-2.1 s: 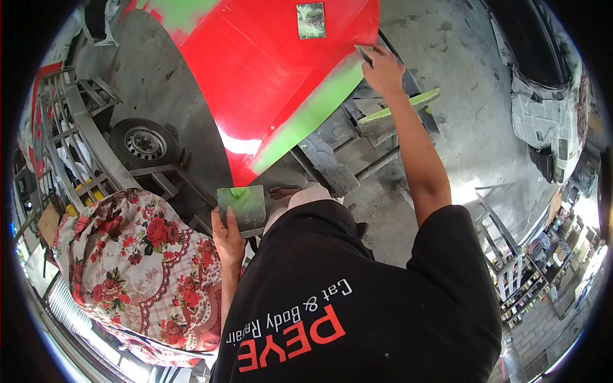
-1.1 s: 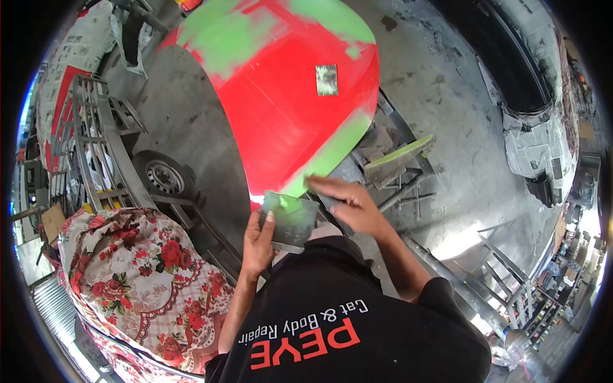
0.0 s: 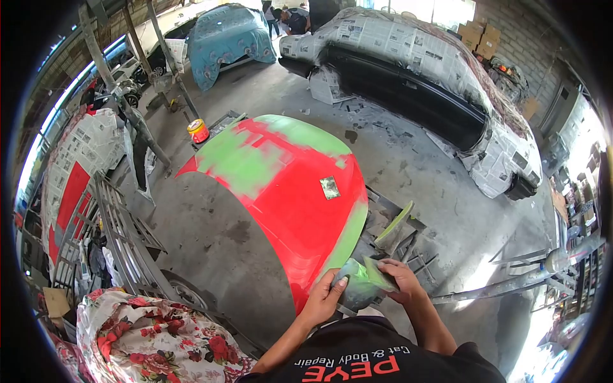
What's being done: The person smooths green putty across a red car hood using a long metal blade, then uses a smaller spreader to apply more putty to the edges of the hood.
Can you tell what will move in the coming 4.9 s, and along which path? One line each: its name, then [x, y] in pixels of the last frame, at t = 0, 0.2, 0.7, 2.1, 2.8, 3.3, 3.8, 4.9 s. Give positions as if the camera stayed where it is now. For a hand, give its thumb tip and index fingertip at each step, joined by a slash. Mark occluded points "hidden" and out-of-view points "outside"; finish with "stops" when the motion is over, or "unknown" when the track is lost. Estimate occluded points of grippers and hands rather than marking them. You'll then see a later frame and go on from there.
wide metal putty palette blade: [357, 286] [356, 292] [352, 278] [456, 269] [423, 298] [403, 301] [399, 296] [439, 287]
small metal putty spreader: [379, 275] [385, 272] [382, 281] [473, 261] [456, 277] [439, 308] [456, 304] [468, 286]
left hand: [344, 280]/[349, 274] [340, 286]/[344, 279] [355, 286]/[346, 269] [448, 267]/[445, 261] [431, 293]/[435, 299] [423, 295]/[432, 301] [419, 286]/[427, 284] [428, 272]/[423, 280]
right hand: [380, 266]/[374, 264] [390, 267]/[387, 265] [393, 271]/[390, 269] [475, 266]/[470, 257] [469, 262]/[462, 258] [447, 293]/[441, 289] [464, 289]/[460, 287] [469, 272]/[462, 274]

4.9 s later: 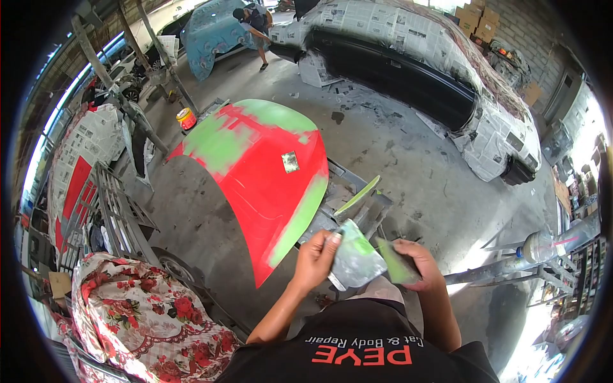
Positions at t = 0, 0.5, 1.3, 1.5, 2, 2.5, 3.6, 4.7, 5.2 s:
wide metal putty palette blade: [355, 257] [385, 204] [440, 198] [448, 197] [423, 190] [392, 185] [418, 108] [404, 80] [361, 59]
small metal putty spreader: [397, 261] [422, 213] [469, 184] [465, 182] [439, 180] [443, 179] [430, 111] [416, 79] [372, 61]
left hand: [337, 237]/[336, 246] [372, 202]/[366, 208] [437, 198]/[430, 192] [438, 185]/[437, 184] [409, 180]/[411, 176] [375, 170]/[374, 168] [423, 111]/[412, 109] [397, 80]/[395, 81] [363, 59]/[356, 61]
right hand: [398, 244]/[389, 246] [434, 201]/[427, 200] [481, 183]/[476, 180] [474, 193]/[472, 180] [448, 194]/[442, 180] [455, 165]/[449, 164] [432, 105]/[429, 107] [419, 78]/[414, 77] [371, 56]/[368, 57]

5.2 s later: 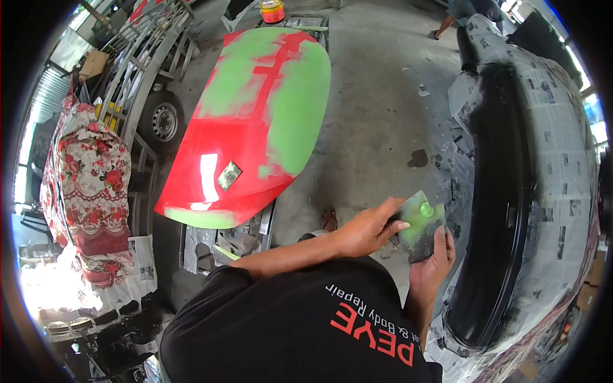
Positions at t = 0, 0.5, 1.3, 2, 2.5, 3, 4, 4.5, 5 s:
wide metal putty palette blade: [410, 216] [389, 130] [361, 48] [316, 57] [329, 36] [337, 35] [325, 35] [322, 16] [303, 9]
small metal putty spreader: [425, 237] [438, 125] [383, 47] [323, 43] [296, 47] [290, 55] [313, 17] [336, 16] [307, 1]
left hand: [405, 225]/[405, 203] [379, 123]/[378, 122] [346, 48]/[341, 45] [307, 59]/[297, 61] [326, 37]/[322, 42] [336, 35]/[332, 41] [319, 38]/[311, 44] [311, 18]/[304, 20] [300, 9]/[296, 12]
right hand: [440, 230]/[436, 223] [451, 137]/[445, 124] [391, 48]/[381, 47] [330, 43]/[319, 40] [306, 50]/[294, 51] [298, 58]/[287, 60] [302, 12]/[299, 17] [323, 15]/[321, 20] outside/[299, 3]

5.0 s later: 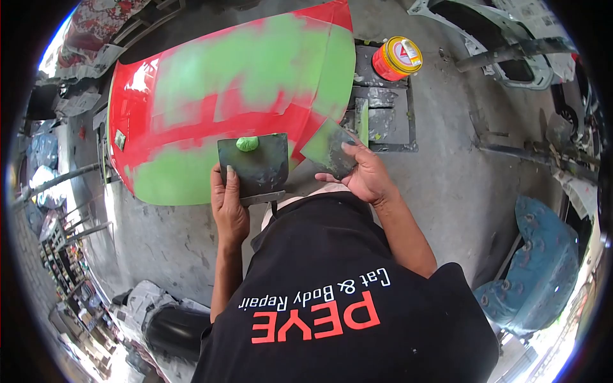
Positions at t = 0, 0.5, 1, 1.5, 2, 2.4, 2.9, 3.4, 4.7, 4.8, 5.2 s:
wide metal putty palette blade: [254, 166] [325, 146] [283, 153] [307, 197] [310, 194] [309, 194] [309, 197] [310, 193] [311, 187] stops
small metal putty spreader: [331, 148] [352, 130] [344, 131] [326, 101] [327, 103] [348, 123] [323, 102] [345, 121] [352, 113] [353, 115] [325, 87]
left hand: [231, 170]/[237, 157] [315, 148]/[312, 134] [275, 163]/[265, 156] [296, 203]/[288, 196] [297, 199]/[292, 193] [297, 200]/[291, 194] [296, 203]/[291, 197] [298, 198]/[293, 193] [300, 191]/[294, 187] [300, 186]/[295, 181] [302, 187]/[298, 183]
right hand: [346, 144]/[332, 128] [362, 159]/[347, 121] [356, 144]/[339, 130] [328, 118]/[312, 108] [331, 121]/[314, 113] [351, 141]/[336, 131] [326, 117]/[310, 110] [349, 137]/[332, 128] [356, 128]/[340, 118] [359, 127]/[343, 118] [328, 95]/[319, 85]

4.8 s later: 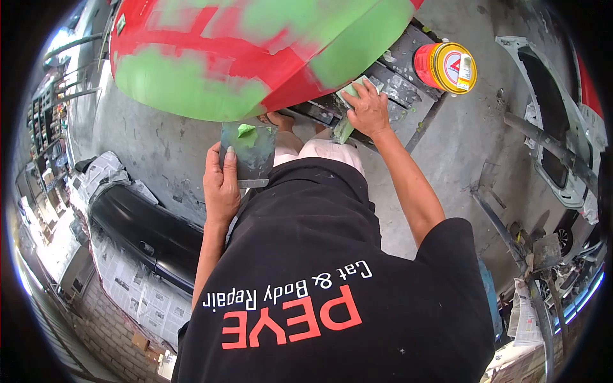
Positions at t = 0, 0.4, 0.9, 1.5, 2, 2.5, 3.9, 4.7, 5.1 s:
wide metal putty palette blade: [248, 151] [250, 154] [248, 150] [253, 151] [254, 149] [255, 146] [260, 141] [271, 134] [289, 144]
small metal putty spreader: [355, 92] [341, 48] [344, 84] [353, 54] [350, 45] [367, 79] [361, 70] [351, 91] [315, 129]
left hand: [230, 151]/[233, 140] [232, 153]/[235, 144] [230, 150]/[233, 141] [234, 149]/[237, 141] [236, 146]/[239, 139] [236, 143]/[239, 135] [243, 138]/[246, 131] [250, 129]/[256, 120] [264, 125]/[275, 111]
right hand: [354, 108]/[342, 89] [339, 57]/[337, 42] [343, 102]/[331, 85] [352, 70]/[342, 51] [352, 64]/[337, 48] [368, 97]/[355, 78] [361, 83]/[354, 62] [354, 106]/[345, 84] [339, 152]/[310, 117]

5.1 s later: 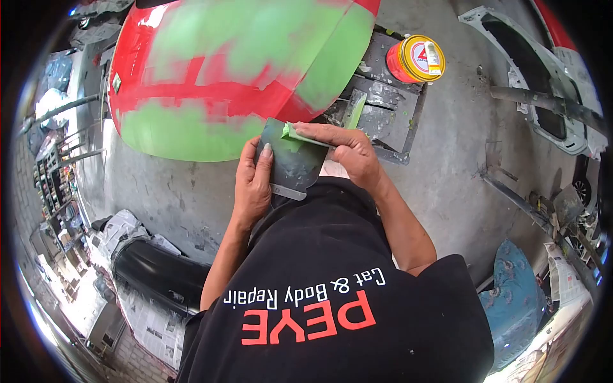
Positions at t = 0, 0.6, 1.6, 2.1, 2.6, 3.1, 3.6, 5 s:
wide metal putty palette blade: [292, 160] [240, 154] [291, 168] [301, 172] [307, 166] [307, 170] [308, 166] [309, 161]
small metal putty spreader: [310, 140] [273, 146] [341, 54] [336, 49] [362, 75] [336, 43] [357, 74] [365, 72]
left hand: [267, 147]/[274, 135] [220, 155]/[228, 140] [275, 170]/[274, 164] [287, 174]/[285, 168] [293, 166]/[290, 162] [293, 170]/[289, 165] [293, 166]/[291, 161] [295, 159]/[292, 155]
right hand: [335, 155]/[303, 131] [287, 181]/[267, 142] [343, 68]/[332, 53] [343, 61]/[326, 51] [366, 91]/[352, 77] [340, 51]/[334, 37] [362, 88]/[349, 76] [368, 88]/[356, 73]

